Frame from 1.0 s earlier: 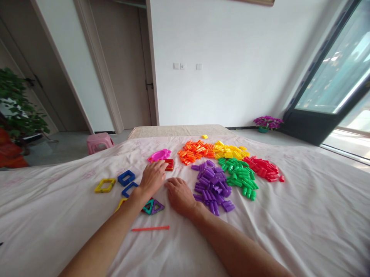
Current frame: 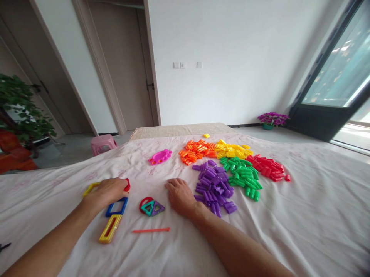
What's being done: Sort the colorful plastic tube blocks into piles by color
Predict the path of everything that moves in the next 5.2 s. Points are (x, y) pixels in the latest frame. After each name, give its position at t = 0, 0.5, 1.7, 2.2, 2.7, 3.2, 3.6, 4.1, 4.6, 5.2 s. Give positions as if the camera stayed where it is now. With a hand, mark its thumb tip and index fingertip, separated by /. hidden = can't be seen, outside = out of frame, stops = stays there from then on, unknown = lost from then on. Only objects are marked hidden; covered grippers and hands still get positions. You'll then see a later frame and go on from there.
pink paw-shaped plastic scoop: (160, 157) (164, 156) (164, 179) (188, 160) (257, 161) (217, 162) (175, 170) (241, 184) (184, 188) (277, 161)
teal triangle magnetic tile: (149, 208) (149, 208) (145, 208) (138, 205) (131, 202) (124, 199) stops
pile of purple tube blocks: (214, 187) (214, 187) (214, 187) (214, 187) (214, 187) (202, 191) (192, 214) (188, 214) stops
pile of green tube blocks: (243, 175) (243, 175) (243, 175) (243, 175) (243, 175) (212, 172) (162, 188) (155, 186) stops
left hand: (126, 191)/(123, 192) (157, 167)/(159, 157) (172, 216)/(175, 192) (147, 199)/(153, 191) (145, 196)/(152, 191) (172, 232)/(184, 213) (176, 234)/(192, 221) (172, 220)/(181, 212) (181, 232)/(191, 230) (172, 212)/(181, 208)
right hand: (170, 193)/(164, 189) (170, 193)/(164, 189) (174, 186)/(170, 178) (192, 166)/(193, 166) (265, 168)/(264, 162) (225, 174)/(221, 169) (186, 177)/(182, 170) (255, 200)/(248, 193) (198, 196)/(191, 193) (289, 168)/(285, 165)

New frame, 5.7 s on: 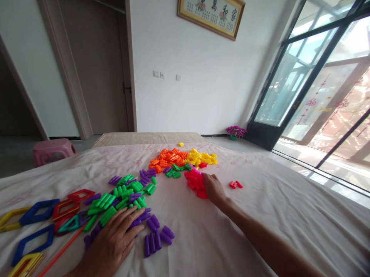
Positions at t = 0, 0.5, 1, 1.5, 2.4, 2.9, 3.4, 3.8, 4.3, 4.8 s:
pink paw-shaped plastic scoop: (197, 172) (224, 156) (219, 153) (197, 155) (227, 163) (188, 176) (164, 170) (203, 149) (187, 151) (190, 144)
pile of purple tube blocks: (150, 231) (150, 231) (150, 231) (150, 231) (150, 231) (110, 236) hidden hidden hidden hidden
pile of red tube blocks: (197, 183) (172, 200) (172, 200) (172, 200) (172, 200) (186, 213) (191, 221) stops
pile of yellow tube blocks: (201, 158) (201, 158) (201, 158) (194, 162) (167, 192) (168, 191) (144, 199) stops
left hand: (131, 233)/(144, 227) (133, 233)/(143, 226) (134, 231)/(143, 226) (130, 231)/(143, 225) (135, 262)/(149, 243) (154, 251)/(170, 223) (136, 227)/(138, 212) (128, 229)/(139, 213) (127, 226)/(138, 212) (131, 228)/(139, 214)
right hand: (204, 179)/(201, 177) (229, 158)/(230, 156) (225, 158)/(224, 155) (206, 159)/(200, 155) (237, 170)/(232, 162) (201, 188)/(193, 180) (176, 173)/(172, 168) (209, 154)/(208, 150) (194, 152)/(190, 148) (194, 148)/(193, 148)

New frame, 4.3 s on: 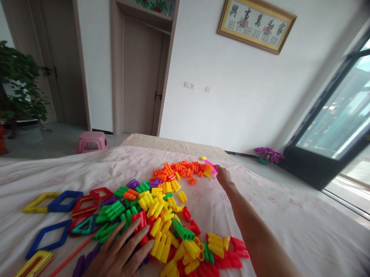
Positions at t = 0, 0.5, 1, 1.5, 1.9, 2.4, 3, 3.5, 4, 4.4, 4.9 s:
pink paw-shaped plastic scoop: (211, 168) (215, 161) (204, 163) (195, 160) (181, 168) (182, 174) (195, 176) (187, 165) (157, 168) (155, 180) (248, 219)
pile of orange tube blocks: (178, 171) (178, 171) (178, 171) (179, 171) (172, 177) (161, 194) (161, 194) (161, 194) (148, 193) (123, 212) outside
right hand: (220, 173)/(215, 167) (220, 167)/(219, 166) (215, 166)/(211, 163) (205, 166)/(201, 165) (196, 176)/(190, 175) (200, 180)/(195, 180) (211, 188)/(205, 185) (194, 170)/(193, 175) (169, 174)/(165, 173) (174, 187)/(167, 186) (262, 240)/(258, 220)

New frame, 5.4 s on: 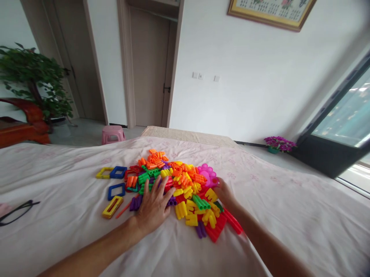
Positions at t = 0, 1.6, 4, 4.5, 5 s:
pink paw-shaped plastic scoop: (207, 176) (216, 199) (168, 147) (159, 149) (151, 152)
pile of red tube blocks: (219, 225) (217, 219) (151, 208) stops
left hand: (170, 206)/(176, 190) (192, 249)/(204, 231) (107, 164)/(110, 161) (130, 156)/(130, 156) (138, 156)/(139, 158)
right hand: (213, 189)/(210, 183) (228, 226)/(223, 206) (175, 156)/(175, 147) unknown

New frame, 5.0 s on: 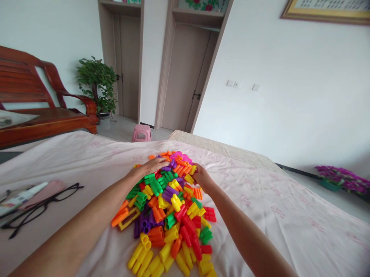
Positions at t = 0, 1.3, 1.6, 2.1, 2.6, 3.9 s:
pink paw-shaped plastic scoop: (182, 159) (185, 184) (181, 173) (212, 192) (199, 208) (210, 192)
pile of red tube blocks: (190, 231) (190, 231) (190, 231) (190, 231) (198, 253) hidden
left hand: (170, 162)/(170, 164) (155, 217)/(152, 178) (154, 195)/(149, 169) (150, 258)/(166, 228) (177, 261)/(192, 241) (196, 238)/(197, 235)
right hand: (192, 177)/(187, 168) (184, 204)/(181, 197) (180, 191)/(176, 178) (223, 209)/(220, 191) (212, 236)/(205, 215) (218, 207)/(216, 191)

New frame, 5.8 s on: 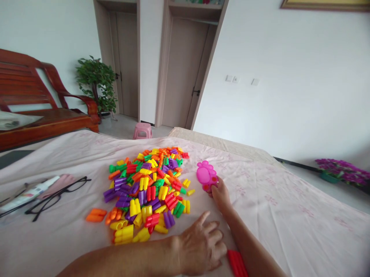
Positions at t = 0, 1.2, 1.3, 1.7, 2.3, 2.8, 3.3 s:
pink paw-shaped plastic scoop: (206, 175) (204, 166) (203, 163) (191, 158) (191, 145) (176, 144) (171, 150)
left hand: (226, 267)/(223, 250) (163, 188)/(166, 185) (156, 180)/(160, 178) (148, 171)/(152, 170) stops
right hand: (212, 187)/(211, 178) (208, 175)/(207, 170) (206, 171)/(206, 166) (194, 164)/(194, 160) (199, 151)/(198, 146) (183, 148)/(181, 148) (181, 151)/(176, 151)

